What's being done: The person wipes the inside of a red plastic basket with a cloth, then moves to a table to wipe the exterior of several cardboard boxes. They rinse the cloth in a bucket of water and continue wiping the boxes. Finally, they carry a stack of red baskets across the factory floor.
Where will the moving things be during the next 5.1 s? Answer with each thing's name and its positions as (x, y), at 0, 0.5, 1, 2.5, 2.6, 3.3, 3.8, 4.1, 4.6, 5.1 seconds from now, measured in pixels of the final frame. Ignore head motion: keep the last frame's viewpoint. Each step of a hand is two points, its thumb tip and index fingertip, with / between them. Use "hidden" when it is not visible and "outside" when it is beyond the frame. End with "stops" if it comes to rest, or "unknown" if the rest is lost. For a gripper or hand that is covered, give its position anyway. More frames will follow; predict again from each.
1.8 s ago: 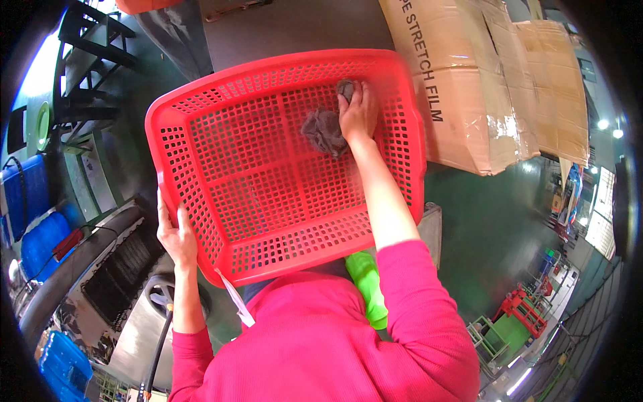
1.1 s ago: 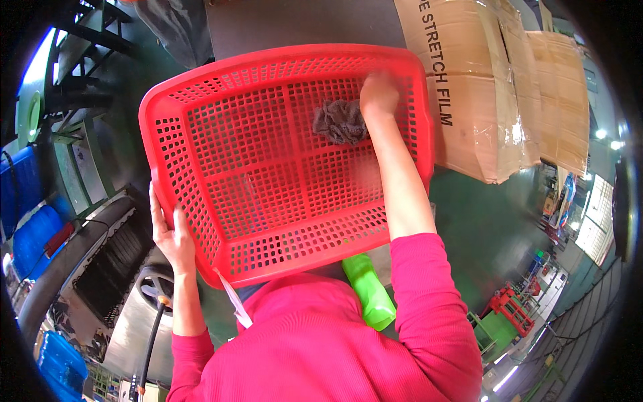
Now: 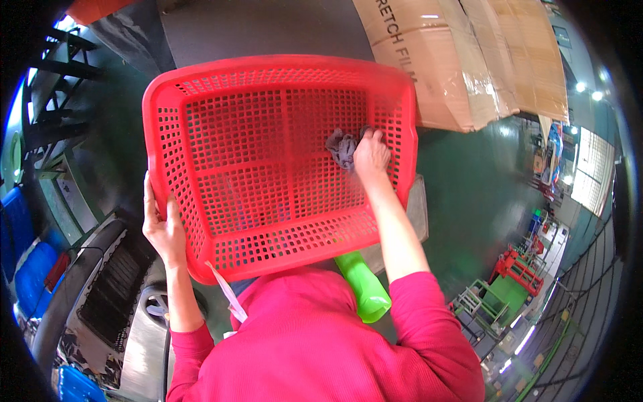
red plastic basket: (281, 164) (260, 132) (252, 128) (280, 125) (282, 125) (250, 162) outside outside hidden hidden
grey cloth: (347, 147) (350, 138) (245, 91) (325, 145) (314, 157) (450, 192) (519, 225) (536, 172) (534, 119) (531, 104)
left hand: (168, 196)/(147, 174) (159, 193)/(134, 175) (157, 194)/(132, 177) (176, 181)/(148, 158) (175, 180)/(147, 157) (143, 234)/(127, 207) (142, 110)/(143, 71) outside outside outside
right hand: (366, 141)/(371, 135) (373, 130)/(375, 119) (223, 103)/(221, 91) (315, 167)/(298, 164) (304, 176)/(285, 174) (454, 198)/(474, 176) (530, 243)/(547, 212) (543, 186)/(553, 164) (541, 127)/(542, 110) (544, 112)/(533, 88)

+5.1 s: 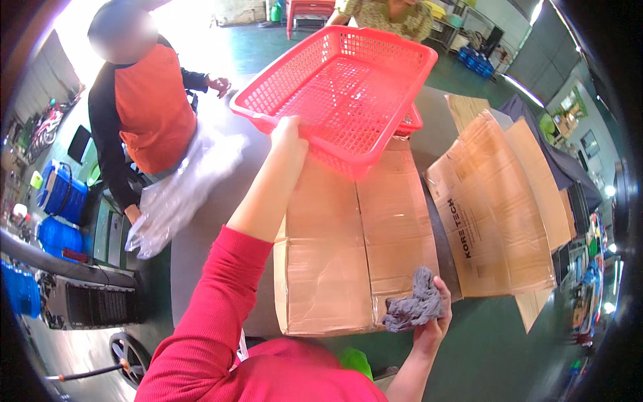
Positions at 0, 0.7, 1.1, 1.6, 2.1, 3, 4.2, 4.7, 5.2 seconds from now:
red plastic basket: (337, 96) (282, 79) (293, 98) (304, 97) stops
grey cloth: (414, 304) (405, 315) (395, 310) (440, 347) (478, 371) (515, 252) (495, 265) (541, 348) outside
open Kore Tech cardboard box: (494, 206) (494, 206) (494, 206) (494, 206) (494, 206) (491, 220) (492, 238) (523, 244) (490, 235)
left hand: (300, 127)/(295, 118) (270, 96)/(259, 105) (274, 114)/(272, 116) (272, 139)/(268, 126) (397, 199)/(411, 176) (461, 209)/(449, 203) (462, 210)/(443, 196) (533, 224)/(525, 205) outside
right hand: (429, 311)/(436, 278) (414, 326)/(422, 295) (403, 320)/(409, 294) (473, 340)/(464, 330) (507, 357)/(505, 345) (517, 237)/(513, 236) (498, 277)/(493, 271) (557, 343)/(554, 343) outside/(400, 397)

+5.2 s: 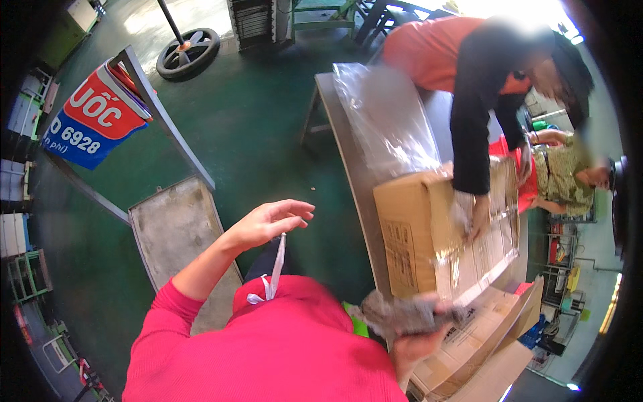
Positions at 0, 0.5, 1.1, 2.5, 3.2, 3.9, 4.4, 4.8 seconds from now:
grey cloth: (404, 315) (259, 88) (289, 1) (502, 50) (524, 58) (527, 47) (525, 42) (524, 41)
left hand: (300, 222)/(314, 210) (257, 94)/(272, 85) (282, 3)/(283, 5) (503, 49)/(502, 52) (524, 58)/(524, 59) (524, 43)/(522, 42) (522, 39)/(520, 36) (526, 39)/(525, 40)
right hand: (447, 325)/(436, 310) (306, 142)/(313, 140) (287, 81)/(298, 95) (489, 74)/(485, 77) (526, 81)/(525, 86) (532, 51)/(531, 51) (525, 41)/(524, 41) (525, 45)/(525, 45)

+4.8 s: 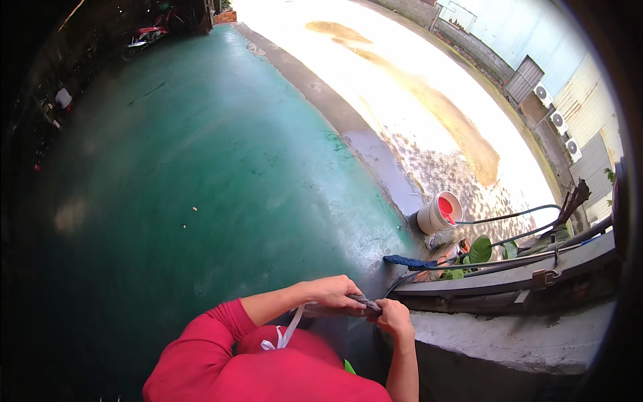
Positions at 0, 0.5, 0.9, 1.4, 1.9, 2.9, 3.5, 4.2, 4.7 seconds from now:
grey cloth: (357, 305) (409, 180) (427, 159) (421, 166) (427, 168) (452, 184) (454, 178) (446, 156) (450, 155)
red water scoop: (445, 207) (445, 207) (445, 207) (444, 205) (450, 208) (477, 177) (464, 196) (464, 166) (464, 166)
left hand: (363, 308)/(359, 305) (414, 168)/(408, 175) (429, 153)/(425, 159) (420, 153)/(418, 157) (429, 158)/(426, 162) (454, 185)/(453, 184) (457, 179)/(456, 177) (447, 155)/(448, 161) (446, 154)/(450, 156)
right hand: (371, 319)/(376, 308) (417, 190)/(418, 187) (432, 208)/(431, 210) (450, 221)/(453, 221) (443, 218)/(447, 219) (473, 194)/(476, 191) (461, 209)/(463, 209) (446, 149)/(447, 151) (450, 149)/(452, 152)

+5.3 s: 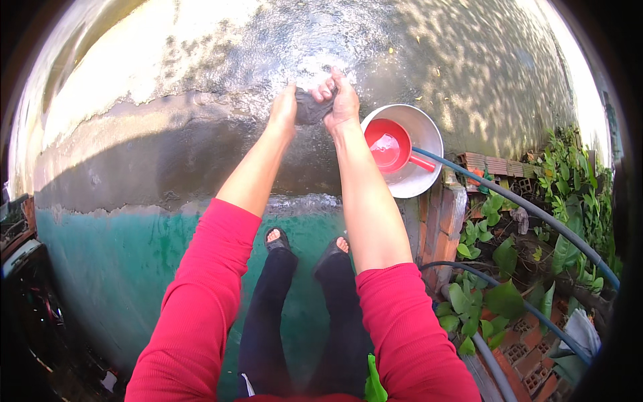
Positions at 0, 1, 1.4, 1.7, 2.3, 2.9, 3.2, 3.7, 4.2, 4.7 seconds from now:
grey cloth: (312, 106) (322, 122) (346, 113) (336, 107) (359, 95) (303, 55) (215, 72) (143, 9) (105, 25) hidden
red water scoop: (387, 147) (383, 151) (418, 125) (428, 88) (415, 79) (392, 145) stops
left hand: (285, 82)/(297, 89) (316, 91)/(316, 87) (349, 107)/(346, 97) (347, 98)/(337, 94) (368, 82)/(361, 79) (231, 13)/(238, 22) (190, 102)/(215, 95) (134, 25)/outside (98, 39)/(120, 28) unknown
right hand: (337, 68)/(330, 83) (394, 180)/(397, 174) (441, 187)/(445, 169) (451, 152)/(456, 131) (448, 149)/(451, 134) (336, 113)/(349, 91) (244, 20)/(241, 8) (91, 26)/outside unknown

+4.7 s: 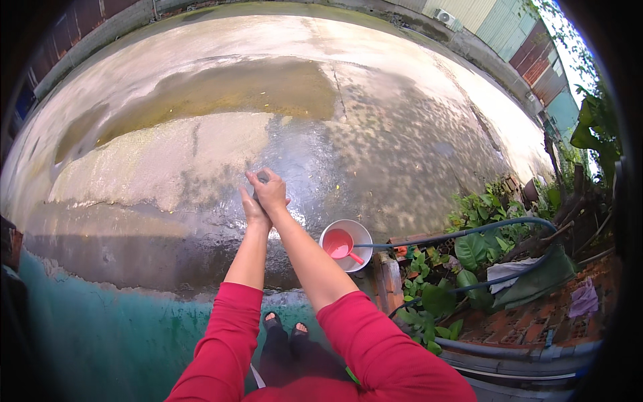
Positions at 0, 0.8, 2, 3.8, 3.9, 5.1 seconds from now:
grey cloth: (261, 179) (224, 210) (239, 243) outside outside hidden
left hand: (250, 182)/(268, 177) (227, 209)/(228, 219) (251, 259)/(245, 262) outside outside unknown
right hand: (247, 175)/(254, 179) (226, 176)/(228, 189) (243, 205)/(237, 218) outside outside unknown

